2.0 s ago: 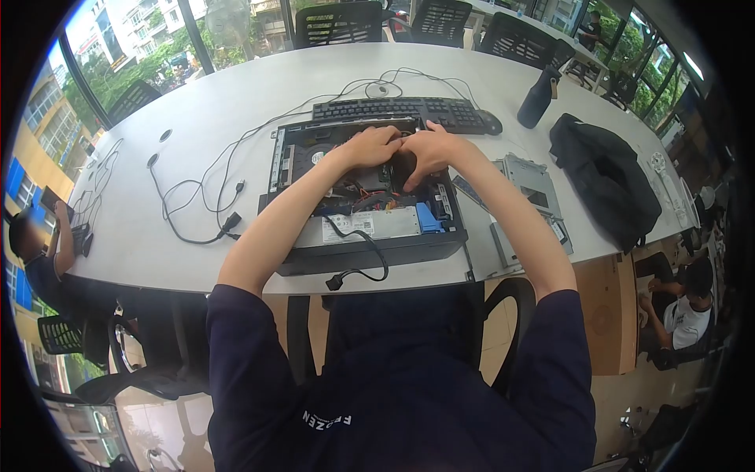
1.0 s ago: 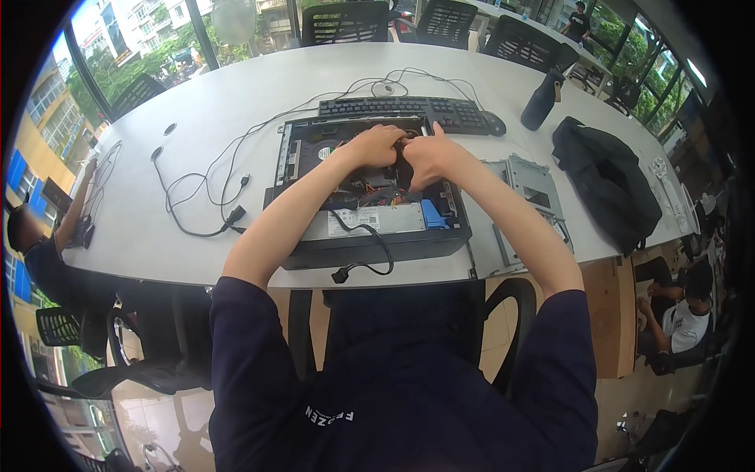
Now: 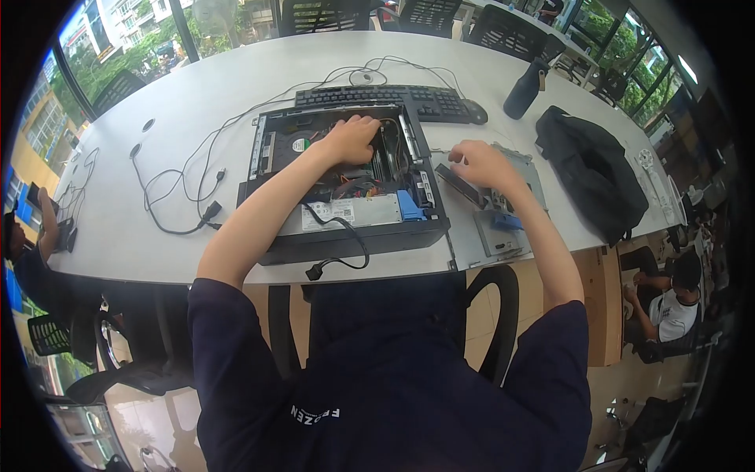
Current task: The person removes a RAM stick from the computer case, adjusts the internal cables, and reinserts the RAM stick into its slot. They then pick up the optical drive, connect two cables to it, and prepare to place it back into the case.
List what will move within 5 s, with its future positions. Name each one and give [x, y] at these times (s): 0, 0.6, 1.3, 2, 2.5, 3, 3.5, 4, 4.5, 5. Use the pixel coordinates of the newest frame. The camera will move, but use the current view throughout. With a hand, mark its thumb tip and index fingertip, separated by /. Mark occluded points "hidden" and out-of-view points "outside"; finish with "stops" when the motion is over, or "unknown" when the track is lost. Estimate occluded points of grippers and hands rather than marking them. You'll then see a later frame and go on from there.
RAM stick: [460, 185] [460, 195] [454, 150] [388, 120] [376, 125] [364, 115] [369, 137] [370, 153] stops
left hand: [366, 148]/[377, 125] [386, 148]/[375, 130] [389, 145]/[381, 130] [372, 97]/[375, 89] [369, 102]/[373, 96] [345, 70]/[350, 69] [367, 102]/[369, 94] [365, 131]/[375, 126] [364, 135]/[371, 130] [360, 136]/[368, 134]
right hand: [455, 167]/[455, 156] [447, 184]/[449, 170] [449, 145]/[454, 139] [398, 131]/[395, 129] [374, 114]/[379, 96] [369, 120]/[369, 119] [373, 129]/[371, 122] [382, 146]/[384, 142] stops

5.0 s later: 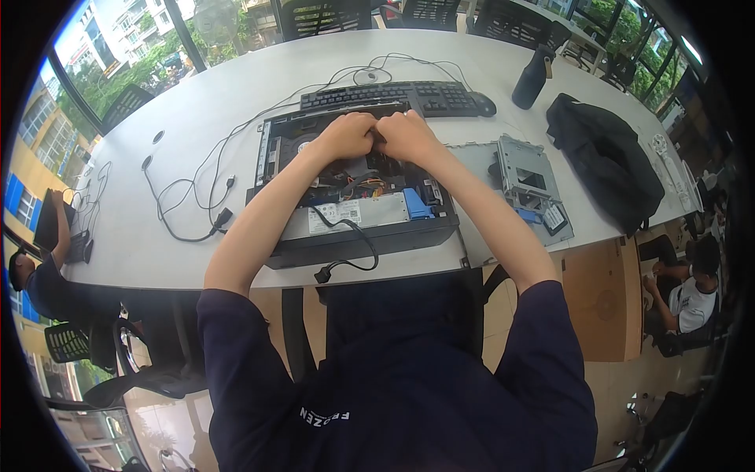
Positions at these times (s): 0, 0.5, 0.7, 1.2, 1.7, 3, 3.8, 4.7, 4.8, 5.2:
left hand: [365, 135]/[374, 133] [365, 137]/[374, 135] [365, 137]/[374, 133] [360, 133]/[371, 120] [386, 147]/[378, 124] [388, 151]/[374, 118] [389, 148]/[378, 130] [380, 136]/[376, 117] stops
right hand: [383, 144]/[387, 140] [379, 147]/[385, 142] [380, 147]/[385, 143] [393, 173]/[384, 127] [392, 178]/[385, 135] [392, 175]/[381, 134] [395, 171]/[381, 134] [396, 164]/[383, 130] [395, 165]/[385, 131] [392, 170]/[386, 136]

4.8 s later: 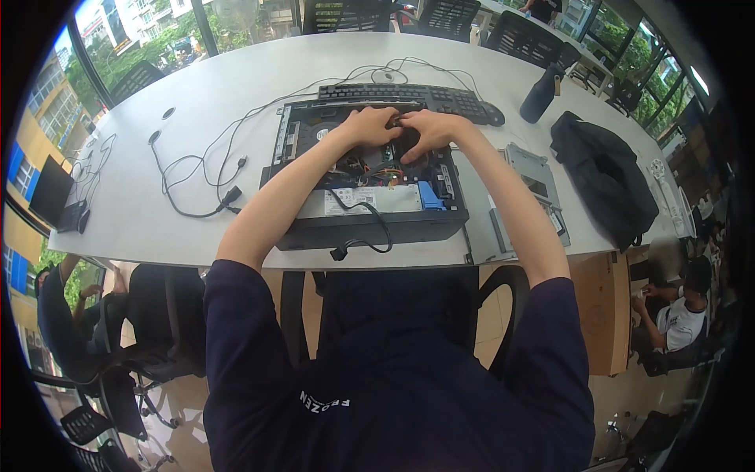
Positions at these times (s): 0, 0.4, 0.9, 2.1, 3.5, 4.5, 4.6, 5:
left hand: [399, 134]/[395, 115] [398, 136]/[398, 116] [397, 136]/[397, 118] [402, 158]/[408, 127] [389, 109]/[393, 105] [392, 124]/[394, 111] stops
right hand: [408, 161]/[400, 128] [406, 165]/[401, 133] [400, 165]/[403, 135] [411, 176]/[415, 156] [402, 146]/[402, 139] stops

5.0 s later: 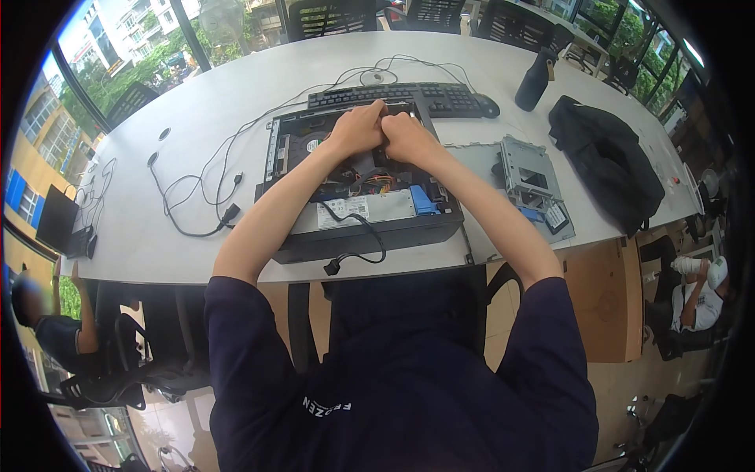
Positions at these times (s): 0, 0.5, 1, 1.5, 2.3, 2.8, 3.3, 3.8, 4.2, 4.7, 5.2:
open black computer case: [361, 184] [361, 184] [361, 184] [353, 181] [355, 173] [355, 139] [352, 131] [351, 131] [351, 130] [351, 176] [355, 190]
left hand: [379, 127]/[382, 112] [379, 136]/[383, 128] [378, 132]/[390, 115] [286, 132]/[273, 138] [280, 128]/[282, 130] [261, 85]/[265, 87] [244, 82]/[221, 71] [248, 84]/[245, 90] [261, 77]/[264, 80] [276, 126]/[278, 132] [282, 139]/[284, 148]
right hand: [395, 147]/[391, 138] [394, 150]/[391, 142] [399, 171]/[395, 159] [405, 125]/[414, 135] [411, 116]/[407, 116] [422, 76]/[425, 52] [435, 69]/[452, 31] [433, 69]/[449, 31] [420, 67]/[422, 41] [412, 114]/[406, 106] [407, 125]/[403, 121]

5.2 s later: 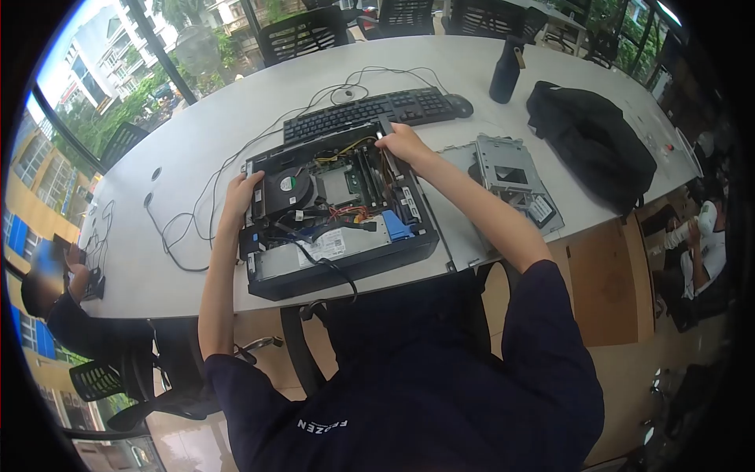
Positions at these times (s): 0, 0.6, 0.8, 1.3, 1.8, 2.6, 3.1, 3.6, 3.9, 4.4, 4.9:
metal drive cage with blue latch: [507, 171] [507, 173] [507, 173] [508, 171] [486, 139] [486, 179] [499, 159] [360, 128] [344, 159] [341, 173] [343, 172]
left hand: [259, 172]/[264, 180] [244, 218]/[239, 201] [306, 275]/[305, 250] [340, 275]/[330, 255] [346, 220]/[339, 199] [343, 212]/[341, 215] [361, 266]/[358, 230] [374, 267]/[360, 234] stops
right hand: [376, 142]/[372, 137] [518, 154]/[529, 139] [522, 169]/[528, 167] [522, 165]/[527, 155] [515, 134]/[515, 115] [498, 192]/[477, 171] [482, 169]/[452, 162] [379, 129]/[393, 97] [358, 147]/[368, 113] [353, 160]/[367, 151] [359, 158]/[369, 144]

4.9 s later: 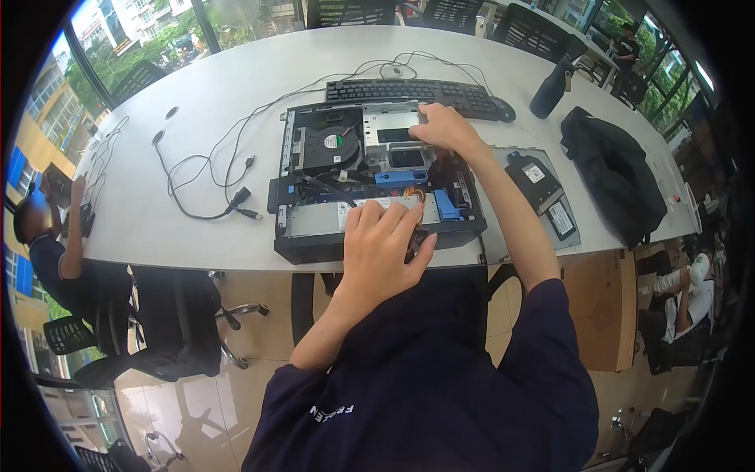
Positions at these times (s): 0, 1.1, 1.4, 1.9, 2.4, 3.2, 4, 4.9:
metal drive cage with blue latch: [396, 143] [393, 143] [396, 144] [402, 146] [399, 144] [404, 144] [408, 144] [412, 145]
multicolored power cable bundle: [414, 196] [417, 196] [418, 196] [425, 207] [425, 204] [426, 203] hidden [426, 202]
right hand: [415, 133]/[422, 122] [404, 135]/[417, 117] [356, 137]/[366, 115] [357, 132]/[380, 140] [360, 150]/[386, 154] [360, 166]/[364, 132] [369, 169]/[370, 143] [372, 165]/[382, 137]

